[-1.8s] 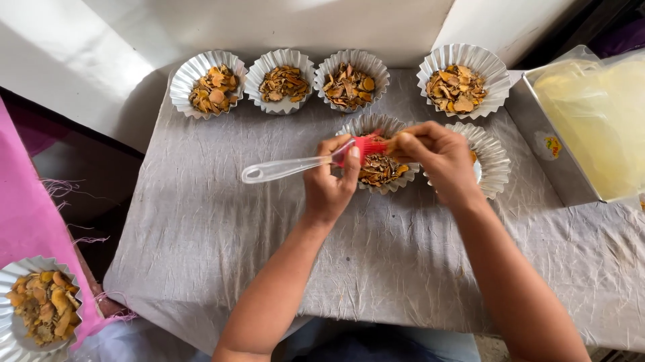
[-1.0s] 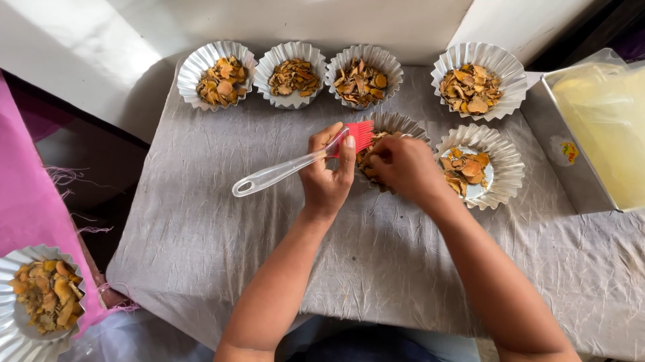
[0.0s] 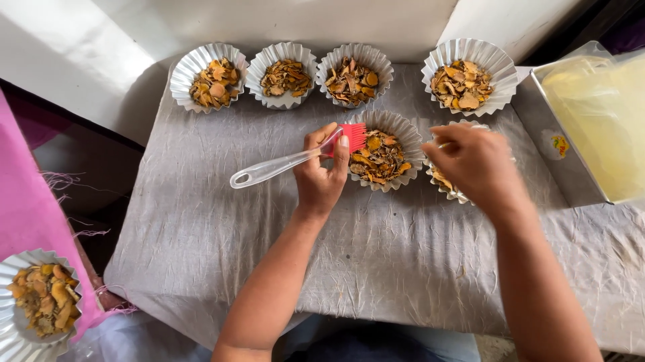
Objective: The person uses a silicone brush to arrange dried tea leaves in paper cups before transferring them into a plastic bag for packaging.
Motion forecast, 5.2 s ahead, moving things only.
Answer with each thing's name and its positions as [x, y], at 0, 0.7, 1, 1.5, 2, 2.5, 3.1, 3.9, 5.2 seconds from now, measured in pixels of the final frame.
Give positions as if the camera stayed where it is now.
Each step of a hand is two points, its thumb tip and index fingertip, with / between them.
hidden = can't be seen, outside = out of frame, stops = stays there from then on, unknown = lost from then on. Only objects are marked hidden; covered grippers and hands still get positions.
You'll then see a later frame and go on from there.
red silicone brush with clear handle: [301, 157] [323, 165] [306, 159] [301, 158] [323, 167] [310, 162] [307, 160] stops
dried orange-brown tea slice: hidden [388, 146] [453, 155] hidden hidden hidden hidden hidden hidden
left hand: [344, 143]/[334, 127] [364, 152]/[356, 137] [348, 141]/[338, 128] [340, 139]/[331, 126] [365, 151]/[355, 136] [351, 146]/[341, 130] [348, 141]/[337, 126] stops
right hand: [425, 150]/[431, 133] [384, 153]/[382, 146] [466, 165]/[468, 158] [376, 150]/[376, 134] [379, 147]/[377, 136] [453, 156]/[455, 135] [383, 154]/[383, 151] [417, 149]/[416, 133] [379, 146]/[379, 142]

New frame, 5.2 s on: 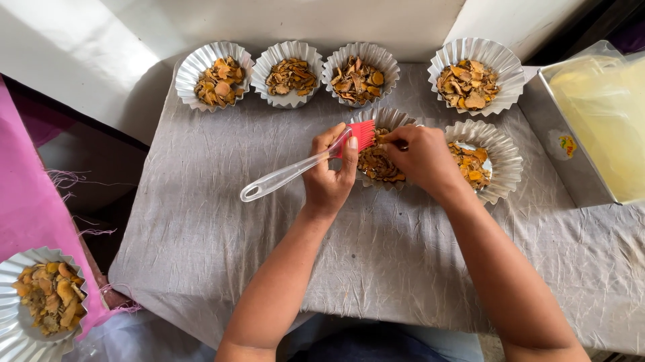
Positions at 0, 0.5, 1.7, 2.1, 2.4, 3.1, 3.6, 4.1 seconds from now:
dried orange-brown tea slice: [381, 146] [399, 126] hidden hidden hidden hidden hidden hidden
left hand: [353, 139]/[342, 125] [358, 146]/[349, 131] [352, 138]/[341, 125] [366, 144]/[356, 131] [350, 141]/[342, 126] [348, 136]/[337, 123] [353, 142]/[344, 126] [347, 138]/[338, 125]
right hand: [386, 145]/[385, 141] [393, 136]/[398, 127] [382, 159]/[384, 156] [406, 133]/[408, 121] [456, 146]/[457, 136] [384, 148]/[384, 143] [469, 157]/[462, 153] [372, 165]/[375, 154]

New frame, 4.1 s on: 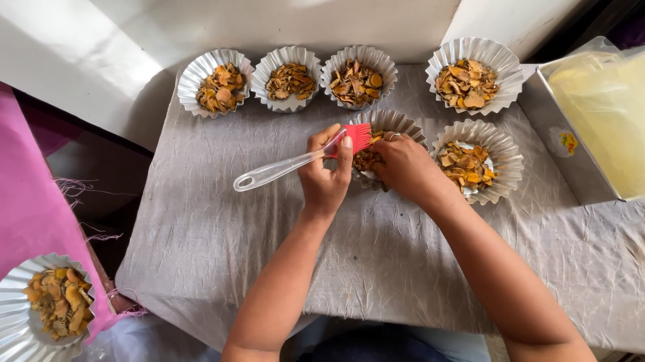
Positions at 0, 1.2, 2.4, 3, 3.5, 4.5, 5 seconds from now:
red silicone brush with clear handle: [305, 159] [303, 156] [311, 159] [313, 164] [321, 166] [323, 160] [318, 159]
left hand: [346, 141]/[337, 128] [345, 138]/[334, 125] [351, 144]/[342, 130] [348, 141]/[343, 127] [368, 153]/[359, 136] [359, 144]/[353, 129] [357, 140]/[349, 126]
right hand: [372, 167]/[376, 156] [362, 163]/[366, 135] [452, 133]/[450, 121] [365, 168]/[364, 151] [393, 133]/[387, 123] [395, 182]/[394, 165] [376, 161]/[381, 148]

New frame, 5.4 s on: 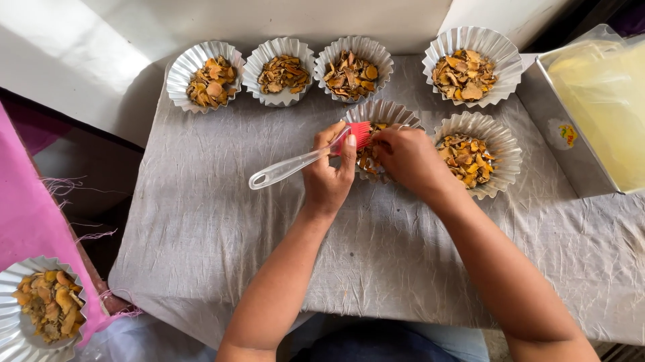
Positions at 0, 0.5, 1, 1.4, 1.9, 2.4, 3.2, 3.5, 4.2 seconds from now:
pinch of dried tea pieces: hidden [393, 130] [421, 123] [477, 143] hidden hidden hidden hidden hidden
pinch of dried tea pieces: hidden hidden hidden hidden [355, 148] [379, 128] [472, 148] hidden hidden
left hand: [351, 136]/[343, 121] [364, 145]/[353, 127] [348, 139]/[337, 123] [347, 139]/[338, 122] [337, 131]/[328, 119] [346, 137]/[333, 120] [359, 145]/[350, 126] [344, 133]/[335, 118] [338, 130]/[329, 117]
right hand: [376, 150]/[374, 143] [388, 132]/[384, 121] [427, 135]/[424, 119] [457, 129]/[454, 119] [358, 161]/[353, 138] [380, 143]/[378, 131] [470, 156]/[469, 134] [406, 159]/[405, 131] [366, 161]/[361, 152]

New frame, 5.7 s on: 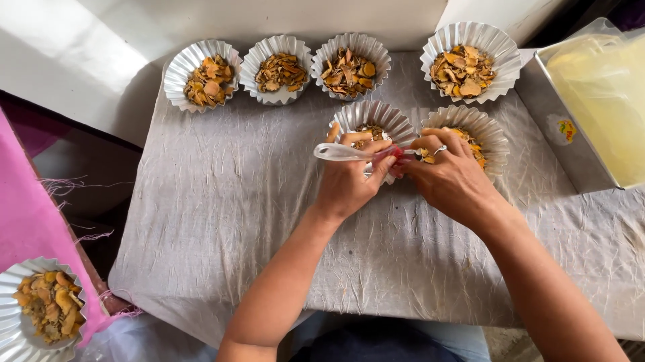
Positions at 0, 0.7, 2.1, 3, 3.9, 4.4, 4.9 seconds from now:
red silicone brush with clear handle: [359, 154] [343, 146] [293, 144] [303, 149] [328, 143] [297, 143] [292, 140]
left hand: [397, 157]/[389, 145] [377, 166]/[376, 157] [329, 126]/[322, 117] [350, 144]/[347, 138] [357, 138]/[351, 126] [323, 124]/[316, 109] [320, 124]/[312, 111]
right hand: [410, 173]/[406, 169] [410, 184]/[414, 187] [347, 158]/[356, 157] [409, 134]/[414, 124] [394, 201]/[399, 187] [355, 174]/[351, 142] [341, 166]/[348, 154]

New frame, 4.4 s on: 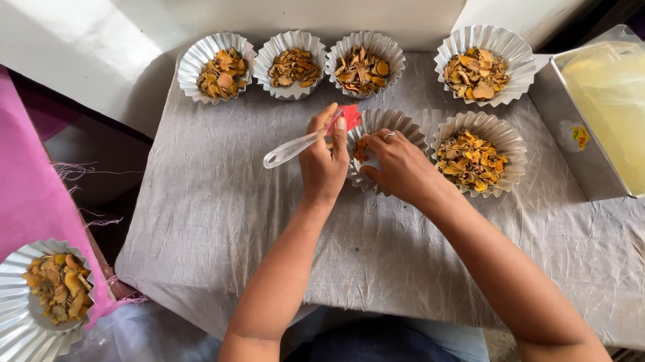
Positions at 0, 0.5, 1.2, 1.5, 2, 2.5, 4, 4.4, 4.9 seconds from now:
red silicone brush with clear handle: [313, 137] [308, 134] [296, 140] [296, 136] [319, 131] [305, 133] [298, 101] [305, 54] [313, 58]
pinch of dried tea pieces: [360, 153] [358, 155] [385, 128] [435, 129] hidden hidden hidden hidden hidden
left hand: [341, 119]/[334, 104] [336, 119]/[329, 106] [338, 132]/[339, 122] [333, 125]/[334, 115] [352, 133]/[353, 131] [336, 120]/[334, 111] [316, 94]/[318, 91] [325, 40]/[326, 55] [344, 53]/[339, 81]
right hand: [367, 171]/[364, 139] [353, 163]/[361, 152] [380, 132]/[383, 123] [436, 134]/[435, 127] [390, 149]/[390, 136] [366, 156]/[374, 144] [466, 158]/[469, 150] [473, 156]/[474, 149] [501, 146]/[502, 141]

